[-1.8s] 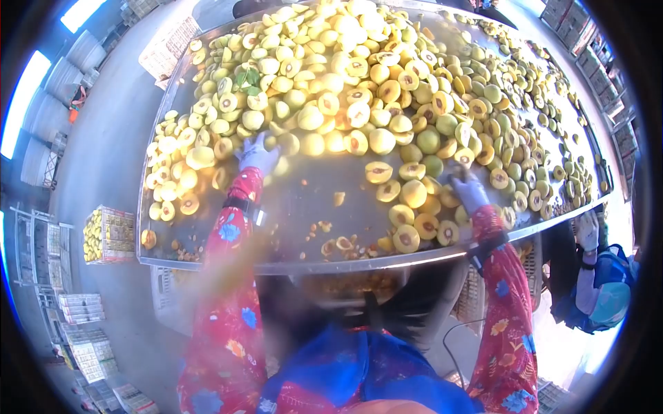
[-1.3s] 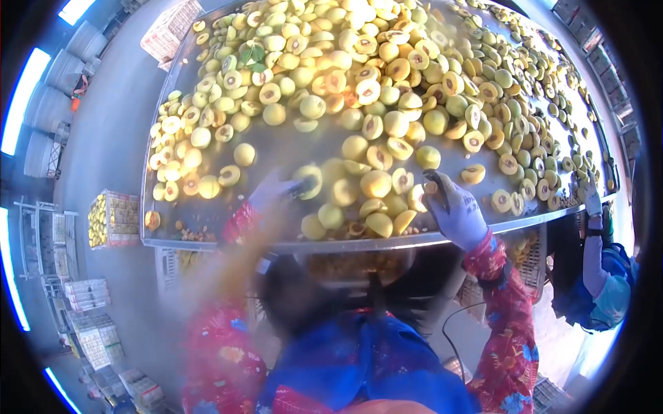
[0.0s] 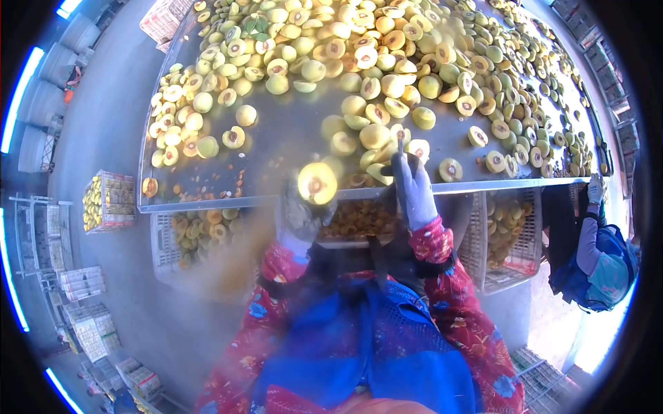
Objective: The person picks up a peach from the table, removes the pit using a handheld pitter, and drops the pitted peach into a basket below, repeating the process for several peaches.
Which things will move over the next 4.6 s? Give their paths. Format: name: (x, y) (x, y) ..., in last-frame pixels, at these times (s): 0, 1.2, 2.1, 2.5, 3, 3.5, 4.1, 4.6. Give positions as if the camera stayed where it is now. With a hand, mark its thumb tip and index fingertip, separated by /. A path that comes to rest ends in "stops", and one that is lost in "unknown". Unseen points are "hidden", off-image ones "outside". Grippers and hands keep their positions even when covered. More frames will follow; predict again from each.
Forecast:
wooden-handled peach pitter: (400, 147) (362, 231) (369, 232) (367, 234) (381, 221) (374, 223) (360, 231) (366, 239)
yellow peach half: (317, 183) (349, 212) (360, 217) (355, 222) hidden hidden hidden hidden
yellow peach half: hidden (316, 179) (316, 179) (316, 179) (316, 179) (311, 173) (354, 214) (360, 220)
left hand: (308, 185)/(315, 169) (345, 208)/(346, 199) (351, 205)/(360, 206) (343, 210)/(349, 210) (292, 194)/(264, 174) (304, 166)/(313, 157) (343, 207)/(340, 195) (345, 210)/(349, 202)
right hand: (395, 176)/(394, 160) (349, 242)/(352, 237) (360, 236)/(359, 251) (360, 244)/(370, 241) (375, 213)/(374, 216) (375, 233)/(378, 227) (357, 244)/(366, 240) (363, 243)/(359, 258)

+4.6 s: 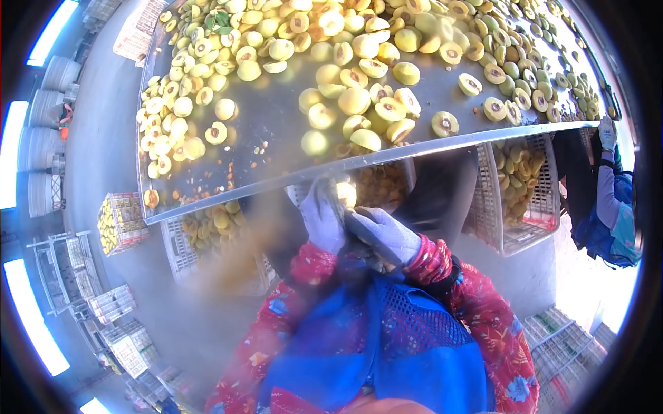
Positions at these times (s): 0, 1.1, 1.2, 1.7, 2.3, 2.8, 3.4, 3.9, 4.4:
wooden-handled peach pitter: (352, 213) (374, 190) (359, 190) (356, 201) (357, 202) (366, 214) (383, 201) (365, 202) (363, 209)
yellow peach half: (315, 143) (314, 145) (320, 159) (331, 176) (343, 186) (357, 191) (332, 193) (345, 200) (348, 192)
left hand: (325, 185)/(331, 175) (298, 133)/(307, 136) (289, 146)/(305, 148) (335, 181)/(333, 161) (337, 185)/(327, 164) (344, 182)/(359, 182) (327, 193)/(319, 173) (334, 189)/(340, 183) (330, 177)/(334, 172)
right hand: (348, 218)/(348, 235) (374, 204)/(375, 198) (362, 205)/(366, 194) (357, 214)/(364, 205) (352, 209)/(353, 214) (364, 211)/(358, 223) (384, 195)/(378, 212) (366, 219)/(374, 206) (362, 218)/(374, 216)

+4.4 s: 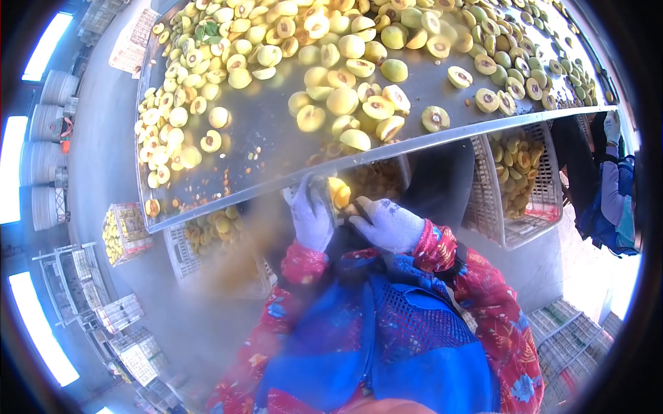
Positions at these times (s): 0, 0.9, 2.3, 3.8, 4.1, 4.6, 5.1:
wooden-handled peach pitter: (353, 209) (364, 181) (341, 196) (352, 198) (360, 196) (372, 193) (382, 203)
yellow peach half: (311, 118) (311, 118) (326, 181) (347, 184) (345, 186) (295, 195) hidden
left hand: (318, 179)/(322, 173) (287, 126)/(267, 123) (313, 187)/(317, 165) (331, 178)/(330, 164) (334, 179)/(328, 163) (264, 184)/(288, 182) (227, 231)/(217, 225)
right hand: (352, 218)/(365, 215) (360, 181)/(362, 194) (339, 209)/(346, 203) (343, 207)/(351, 208) (355, 205)/(365, 194) (368, 191)/(363, 199) (375, 186)/(366, 210)

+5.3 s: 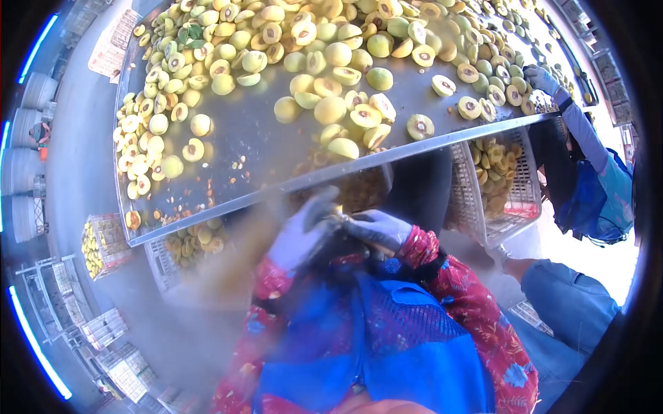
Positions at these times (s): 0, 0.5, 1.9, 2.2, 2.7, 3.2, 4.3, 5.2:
wooden-handled peach pitter: (349, 220) (365, 204) (351, 212) (355, 211) (354, 207) (358, 214) (345, 198) (369, 205)
yellow peach half: (287, 110) (287, 110) (335, 184) (338, 185) (338, 181) hidden hidden hidden
yellow peach half: (343, 148) (343, 148) (343, 148) (343, 148) (343, 148) (343, 148) (326, 187) (264, 205)
left hand: (325, 221)/(327, 200) (303, 162)/(291, 137) (321, 177)/(329, 166) (338, 183)/(339, 167) (334, 180)/(331, 168) (218, 208)/(211, 204) (300, 169)/(317, 165) (257, 198)/(240, 188)
right hand: (348, 217)/(345, 237) (367, 203)/(360, 225) (351, 199)/(343, 221) (359, 194)/(352, 215) (360, 193)/(352, 212) (359, 200)/(354, 229) (341, 210)/(352, 199) (371, 189)/(366, 215)

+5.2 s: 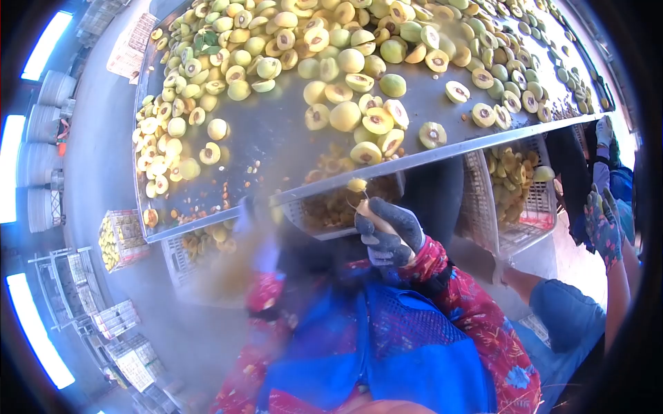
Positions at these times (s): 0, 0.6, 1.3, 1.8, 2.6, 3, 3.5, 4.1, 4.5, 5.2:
wooden-handled peach pitter: (373, 215) (370, 197) (343, 211) (347, 224) (373, 213) (371, 191) (353, 210) (357, 222) (374, 211) (387, 172)
yellow peach half: (317, 117) (320, 129) (333, 195) (337, 201) hidden hidden hidden hidden hidden hidden
yellow peach half: (366, 153) (366, 153) (366, 153) (366, 153) (366, 153) (339, 164) (340, 196) (349, 195) (266, 214) hidden
yellow peach half: (345, 116) (345, 116) (345, 116) (345, 116) (345, 116) (345, 116) (345, 116) (345, 116) (345, 116) (338, 152)
left hand: (268, 204)/(252, 193) (326, 130)/(312, 118) (313, 183)/(324, 178) (323, 199)/(326, 187) (347, 160)/(340, 138) (341, 163)/(340, 148) (321, 183)/(333, 178) (335, 193)/(338, 183) (256, 210)/(245, 203) (326, 149)/(334, 142)
right hand: (377, 199)/(370, 225) (371, 198)/(365, 216) (339, 221)/(345, 218) (348, 214)/(343, 236) (379, 206)/(364, 224) (372, 204)/(371, 201) (350, 222)/(360, 217) (363, 212)/(356, 232) (381, 197)/(372, 222) (375, 185)/(377, 169)

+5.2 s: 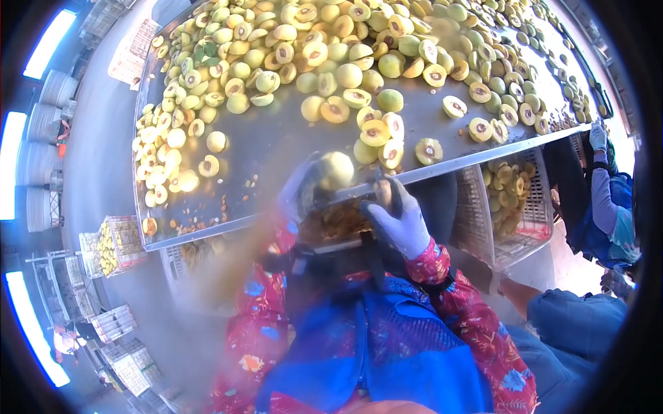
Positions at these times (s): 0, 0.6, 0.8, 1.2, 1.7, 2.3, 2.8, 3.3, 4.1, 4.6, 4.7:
wooden-handled peach pitter: (382, 191) (384, 152) (344, 204) (336, 224) (340, 227) (343, 237) (345, 245) (367, 222) (364, 210) (353, 219) (353, 220)
yellow peach half: (335, 170) (313, 193) (313, 198) (327, 210) (333, 212) (333, 211) (342, 219) (217, 233) hidden hidden hidden
yellow peach half: hidden hidden (318, 164) (318, 164) (318, 164) (318, 164) (318, 164) (318, 164) (325, 174) (339, 201) (343, 203)
left hand: (323, 166)/(331, 159) (294, 197)/(307, 183) (285, 188)/(312, 181) (311, 201)/(315, 189) (320, 218)/(309, 188) (319, 206)/(320, 195) (330, 213)/(329, 203) (229, 222)/(212, 219) (319, 174)/(326, 165) (324, 194)/(331, 182) (322, 191)/(332, 183)
right hand: (369, 205)/(373, 188) (375, 156)/(372, 156) (346, 213)/(352, 203) (335, 235)/(348, 227) (337, 240)/(352, 233) (346, 223)/(344, 250) (342, 234)/(345, 259) (375, 209)/(365, 232) (364, 214)/(361, 213) (350, 232)/(360, 224) (349, 238)/(359, 226)

